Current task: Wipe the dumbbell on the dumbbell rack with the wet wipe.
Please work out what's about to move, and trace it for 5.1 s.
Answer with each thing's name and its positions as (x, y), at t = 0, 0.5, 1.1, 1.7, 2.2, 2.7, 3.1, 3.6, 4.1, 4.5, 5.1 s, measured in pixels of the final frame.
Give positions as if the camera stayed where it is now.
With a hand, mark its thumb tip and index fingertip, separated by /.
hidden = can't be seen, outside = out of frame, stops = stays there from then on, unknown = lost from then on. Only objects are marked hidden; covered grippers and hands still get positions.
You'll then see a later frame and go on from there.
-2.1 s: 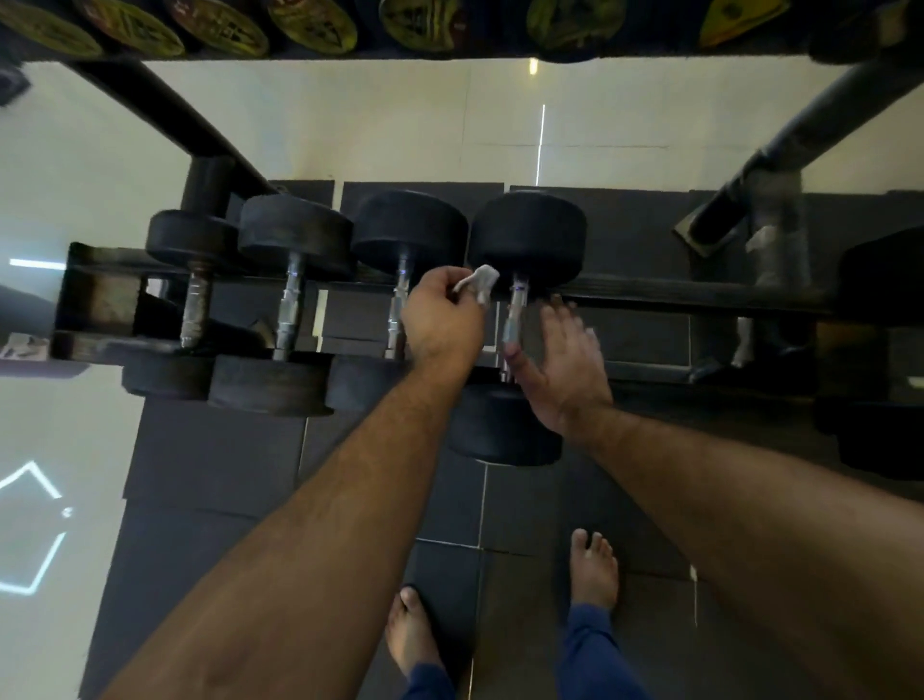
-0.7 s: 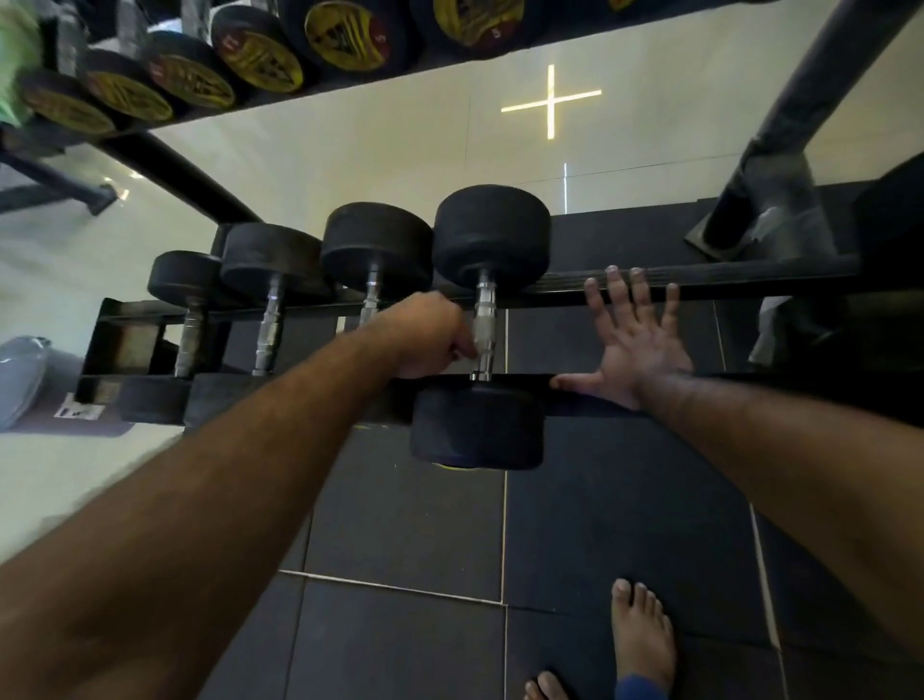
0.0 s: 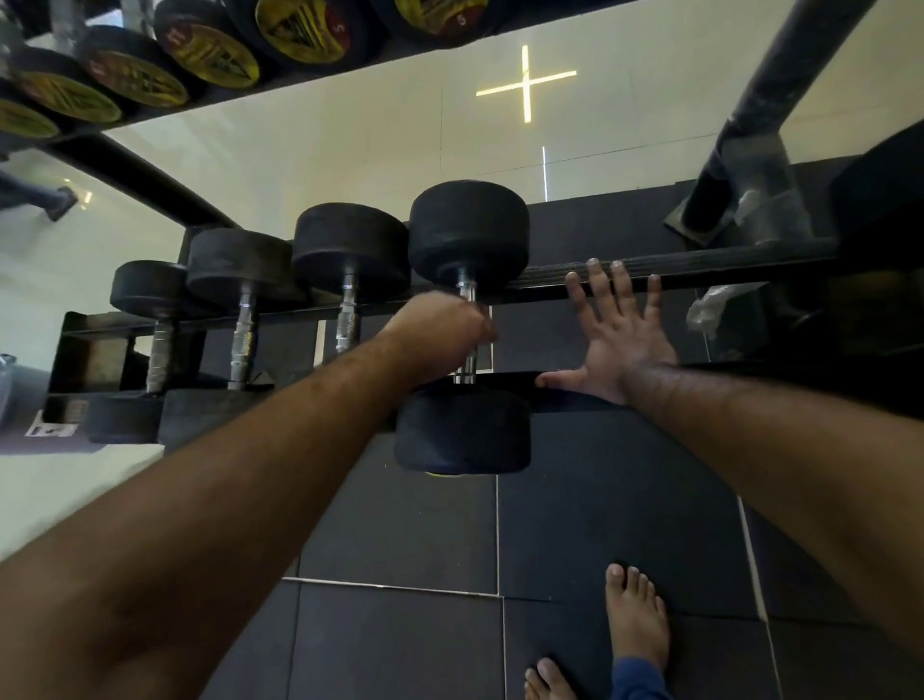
crumpled white wet wipe: (471, 320) (481, 301) (447, 356) (469, 302) (471, 300) (444, 377) (466, 360) (517, 319) outside outside outside
left hand: (466, 330)/(506, 333) (458, 324)/(485, 306) (437, 370)/(458, 360) (451, 322)/(473, 310) (447, 326)/(472, 303) (433, 388)/(452, 381) (440, 334)/(479, 332) (493, 319)/(514, 302) (899, 257)/(903, 228) outside outside
right hand: (533, 372)/(581, 270) (533, 374)/(579, 271) (533, 376)/(579, 272) (532, 378)/(579, 273) (533, 372)/(580, 272) (533, 375)/(579, 273) (532, 373)/(581, 270) (646, 351)/(675, 234) outside outside outside

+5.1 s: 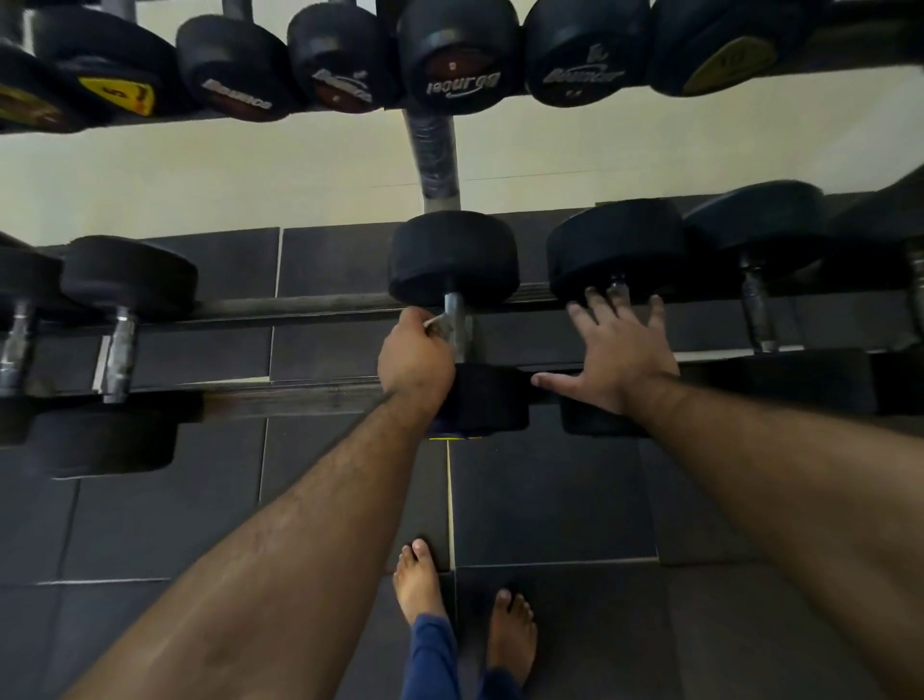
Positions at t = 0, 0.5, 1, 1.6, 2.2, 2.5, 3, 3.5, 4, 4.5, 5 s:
crumpled white wet wipe: (440, 326) (472, 334) (480, 317) (476, 355) hidden hidden hidden hidden (458, 282) (569, 130) hidden
left hand: (429, 328)/(433, 323) (451, 335)/(472, 330) (458, 320)/(482, 313) (458, 351)/(482, 352) (437, 333)/(447, 332) (440, 351)/(453, 354) (418, 335)/(430, 332) (441, 319)/(445, 310) (447, 289)/(444, 284) (572, 229)/(595, 112) unknown
right hand: (531, 372)/(573, 298) (531, 377)/(574, 310) (528, 378)/(571, 309) (528, 377)/(572, 312) (527, 377)/(572, 313) (528, 377)/(571, 313) (526, 377)/(571, 314) (526, 378)/(572, 314) (529, 365)/(572, 307) (642, 146)/(603, 78) unknown

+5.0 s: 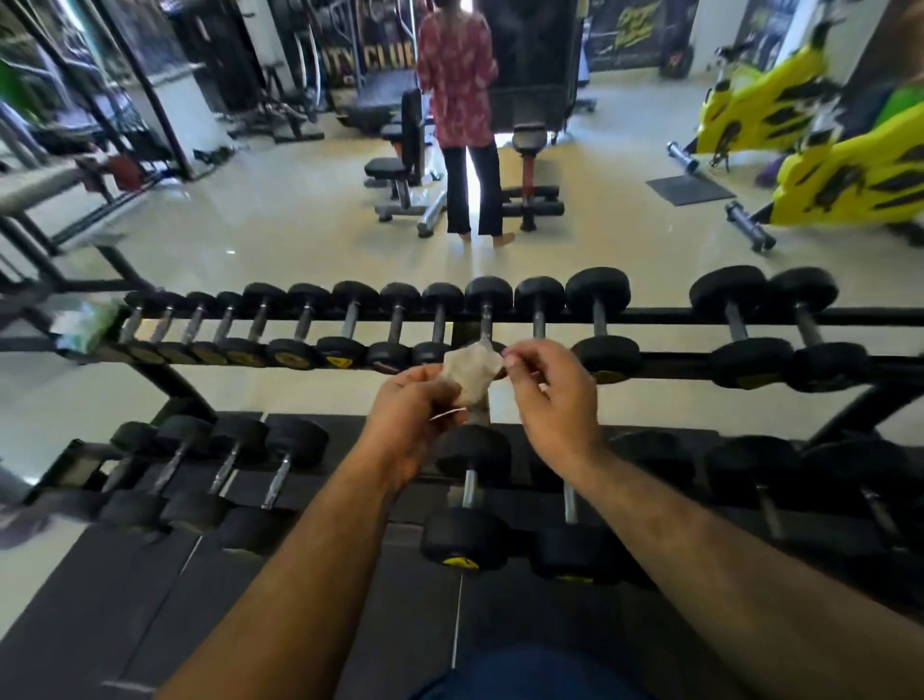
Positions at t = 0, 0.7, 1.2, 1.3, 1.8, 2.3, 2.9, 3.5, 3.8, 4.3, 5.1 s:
crumpled white wet wipe: (471, 371) (495, 377) (510, 373) (509, 364) (455, 430) (466, 472) (472, 490) (471, 499) (454, 483) stops
left hand: (455, 394)/(465, 378) (499, 374)/(499, 340) (504, 340)/(496, 344) (509, 363)/(509, 359) (453, 432)/(451, 428) (460, 476)/(460, 471) (467, 484)/(474, 481) (462, 500)/(473, 506) (450, 480)/(454, 473) (454, 508)/(466, 508) (452, 480)/(445, 484)
right hand: (512, 359)/(507, 350) (495, 390)/(501, 343) (518, 376)/(530, 339) (519, 376)/(531, 340) (514, 445)/(530, 425) (525, 500)/(558, 484) (523, 520)/(559, 480) (523, 525)/(564, 478) (522, 522)/(561, 477) stops

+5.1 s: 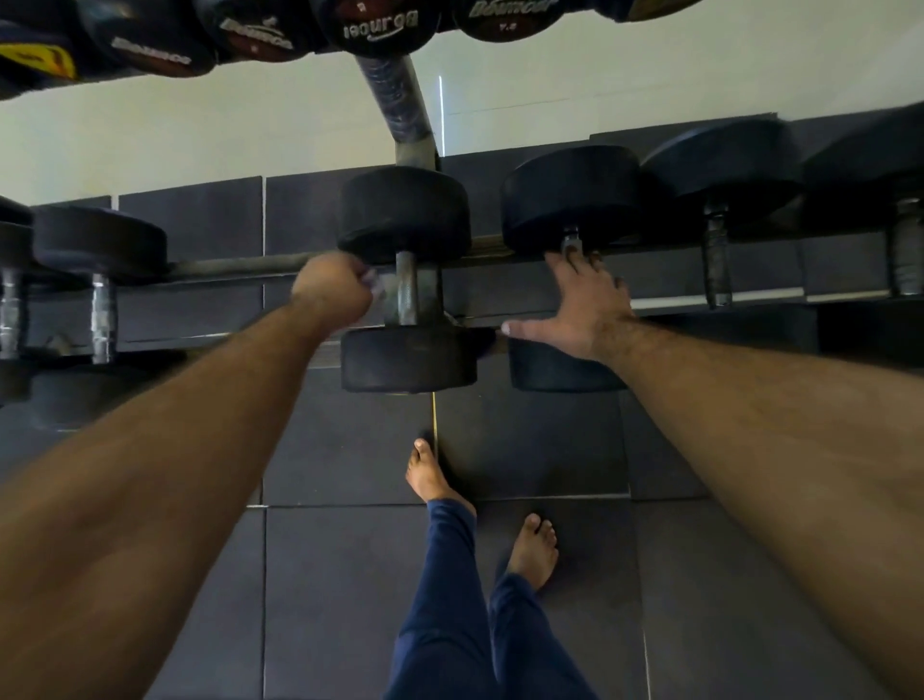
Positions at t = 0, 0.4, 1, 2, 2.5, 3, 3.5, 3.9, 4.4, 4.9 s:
crumpled white wet wipe: (377, 284) (527, 249) (588, 239) (597, 303) (602, 306) (576, 267) (524, 298) (546, 294) hidden hidden
left hand: (370, 280)/(361, 287) (530, 254)/(528, 246) (576, 246)/(584, 229) (584, 301)/(598, 296) (588, 302)/(604, 300) (579, 267)/(577, 267) (525, 285)/(532, 288) (538, 298)/(558, 289) (540, 277)/(558, 263) (562, 288)/(583, 287)
right hand: (497, 328)/(550, 246) (649, 269)/(685, 225) (677, 245)/(702, 213) (656, 308)/(705, 226) (661, 310)/(704, 230) (659, 312)/(701, 241) stops

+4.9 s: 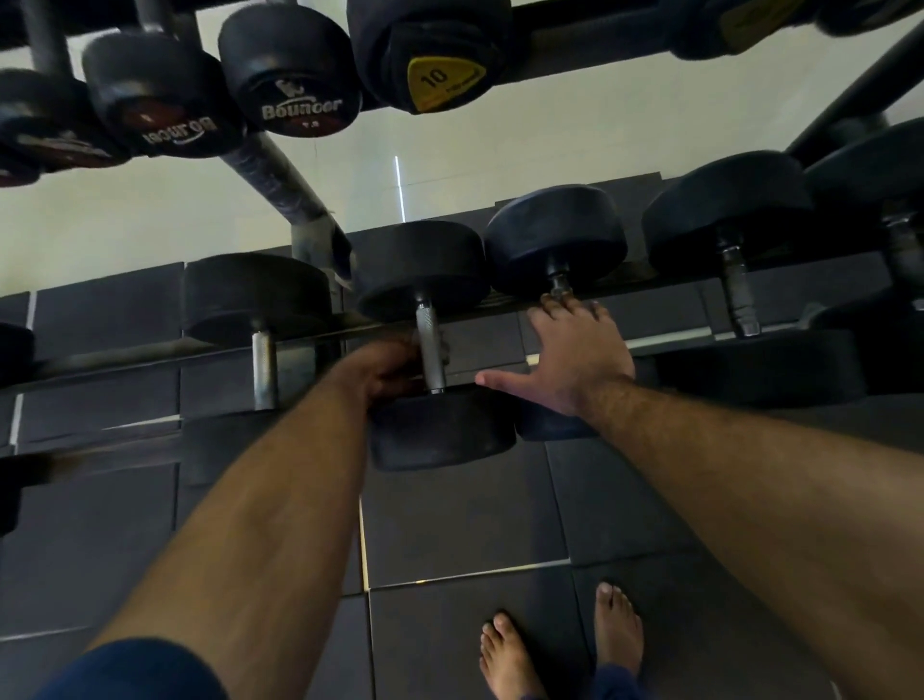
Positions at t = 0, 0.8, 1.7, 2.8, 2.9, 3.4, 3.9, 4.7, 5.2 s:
left hand: (423, 356)/(439, 354) (582, 286)/(565, 294) (575, 338)/(593, 339) (565, 313)/(583, 302) (561, 326)/(583, 328) (555, 330)/(571, 327) (557, 337)/(570, 322) (553, 322)/(569, 308) (546, 369)/(565, 368)
right hand: (472, 375)/(534, 308) (681, 308)/(705, 261) (704, 311)/(752, 258) (699, 308)/(746, 261) (700, 309)/(745, 264) (702, 307)/(746, 263) (700, 308)/(747, 260) (700, 303)/(757, 240) (700, 307)/(769, 226)

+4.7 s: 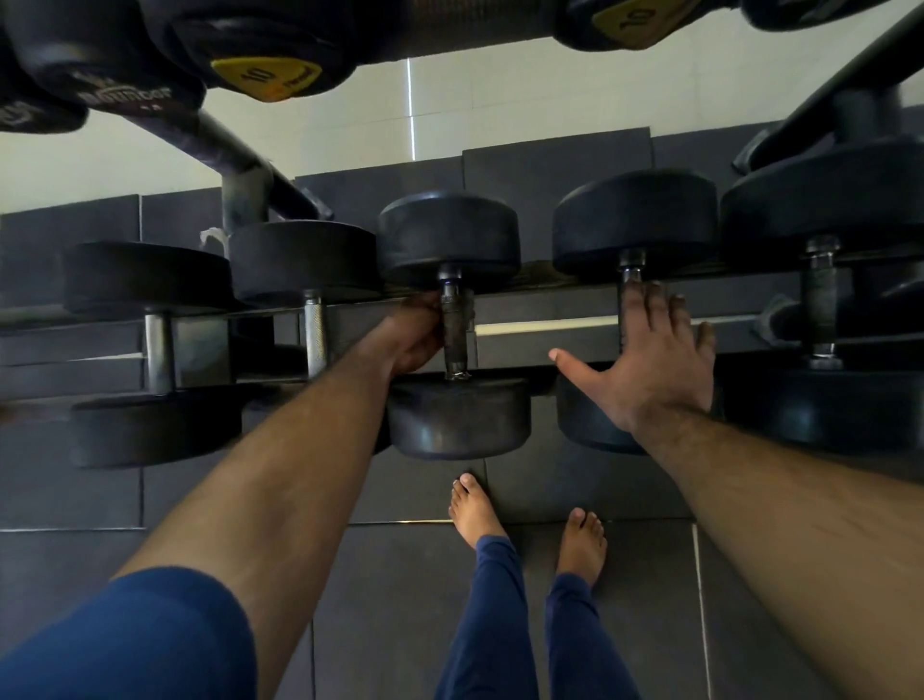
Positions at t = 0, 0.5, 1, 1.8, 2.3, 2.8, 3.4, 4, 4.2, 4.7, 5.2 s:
crumpled white wet wipe: hidden hidden (426, 366) hidden hidden (495, 291) (641, 315) (659, 285) (665, 275) (660, 281) (654, 287)
left hand: (449, 325)/(466, 312) (433, 374)/(451, 375) (412, 376)/(434, 370) (426, 309)/(426, 315) (429, 318)/(447, 301) (485, 287)/(495, 279) (641, 304)/(641, 296) (630, 350)/(640, 349) (637, 290)/(653, 276) (650, 306)/(662, 304) (650, 285)/(635, 283)
right hand: (552, 346)/(640, 274) (556, 347)/(649, 264) (557, 345)/(647, 263) (557, 342)/(643, 268) (558, 342)/(640, 271) (558, 345)/(640, 279) (779, 332)/(830, 285) (778, 336)/(844, 277) stops

